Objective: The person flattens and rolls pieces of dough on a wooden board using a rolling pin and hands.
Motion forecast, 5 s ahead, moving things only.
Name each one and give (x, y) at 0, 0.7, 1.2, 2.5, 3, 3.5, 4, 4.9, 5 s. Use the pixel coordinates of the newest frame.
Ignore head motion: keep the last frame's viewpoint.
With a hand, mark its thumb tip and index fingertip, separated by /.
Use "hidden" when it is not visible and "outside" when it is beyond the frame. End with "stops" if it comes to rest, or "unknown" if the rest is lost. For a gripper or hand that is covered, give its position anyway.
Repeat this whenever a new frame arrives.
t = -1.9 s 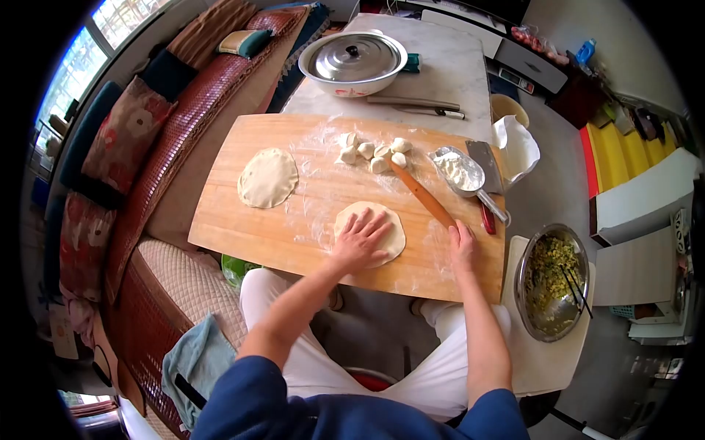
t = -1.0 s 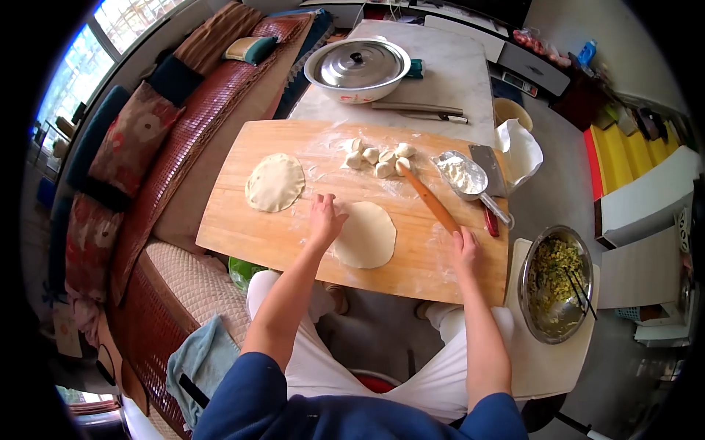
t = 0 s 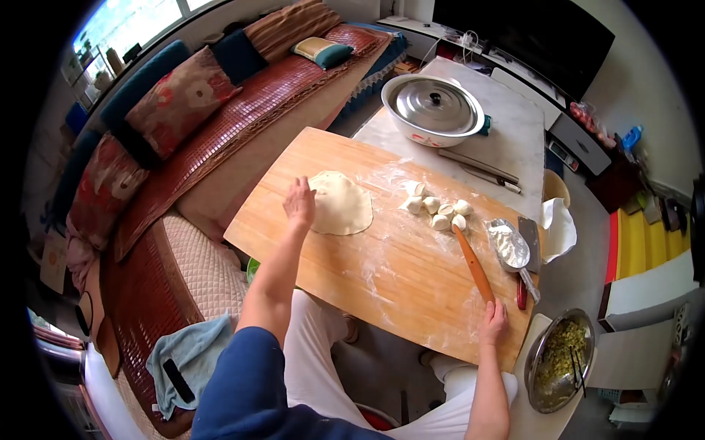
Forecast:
small dough piece: (413, 205) (397, 213) (396, 233) (447, 252) (428, 285) (426, 281) (441, 259) (440, 293) (441, 295)
left hand: (315, 191)/(308, 182) (395, 231)/(397, 225) (417, 234)/(406, 209) (459, 261)/(445, 231) (443, 267)/(439, 242) (431, 265)/(429, 242) (438, 262)/(441, 250) (450, 268)/(449, 249) (462, 276)/(458, 253)

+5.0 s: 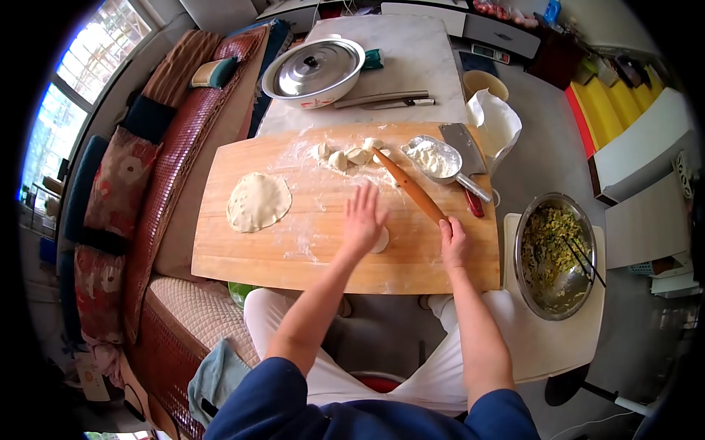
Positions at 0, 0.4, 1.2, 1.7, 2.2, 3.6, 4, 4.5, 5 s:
wooden rolling pin: (411, 187) (410, 189) (430, 176) (425, 176) (418, 180) (413, 186) (412, 187) (412, 189) (372, 241)
small dough piece: (377, 238) (383, 234) (380, 252) (392, 253) (369, 237) (377, 241) (387, 236) (383, 251) (351, 248)
left hand: (389, 211)/(377, 189) (405, 240)/(402, 213) (433, 163)/(432, 162) (407, 264)/(412, 237) (384, 242)/(379, 217) (369, 237)/(363, 222) (366, 238)/(373, 230) (400, 268)/(408, 237) (346, 248)/(330, 220)
right hand: (442, 220)/(447, 218) (441, 220)/(446, 218) (455, 220)/(454, 219) (451, 218)/(451, 217) (449, 218)/(449, 218) (444, 217)/(447, 219) (445, 218)/(446, 220) (437, 219)/(444, 215) (404, 241)/(406, 227)

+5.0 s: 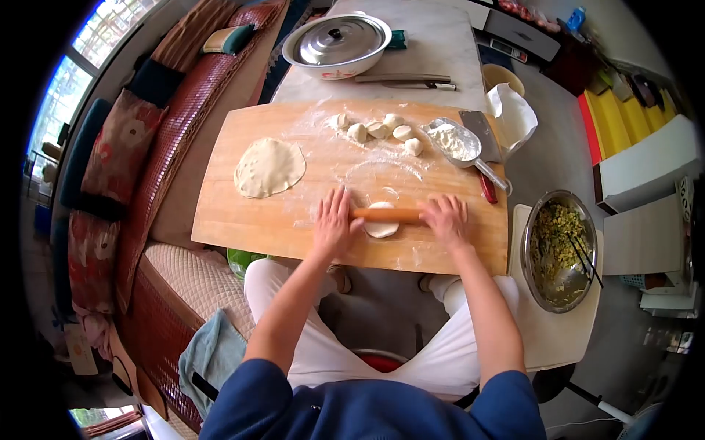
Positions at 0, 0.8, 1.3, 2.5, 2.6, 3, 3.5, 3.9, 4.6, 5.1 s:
wooden rolling pin: (388, 216) (387, 234) (387, 228) (392, 209) (395, 234) (395, 204) (392, 199) (389, 206) (395, 210) (396, 209)
left hand: (360, 220)/(347, 190) (365, 259)/(349, 219) (365, 250)/(349, 211) (369, 218)/(350, 185) (371, 259)/(356, 220) (370, 210)/(348, 177) (362, 203)/(342, 174) (362, 213)/(343, 184) (373, 226)/(354, 192) (370, 217)/(348, 186)
right hand: (420, 219)/(423, 205) (422, 237)/(420, 225) (421, 230)/(418, 217) (426, 212)/(424, 199) (429, 234)/(427, 221) (428, 206)/(426, 192) (429, 200)/(426, 189) (423, 205)/(419, 191) (430, 209)/(428, 197) (431, 208)/(427, 195)

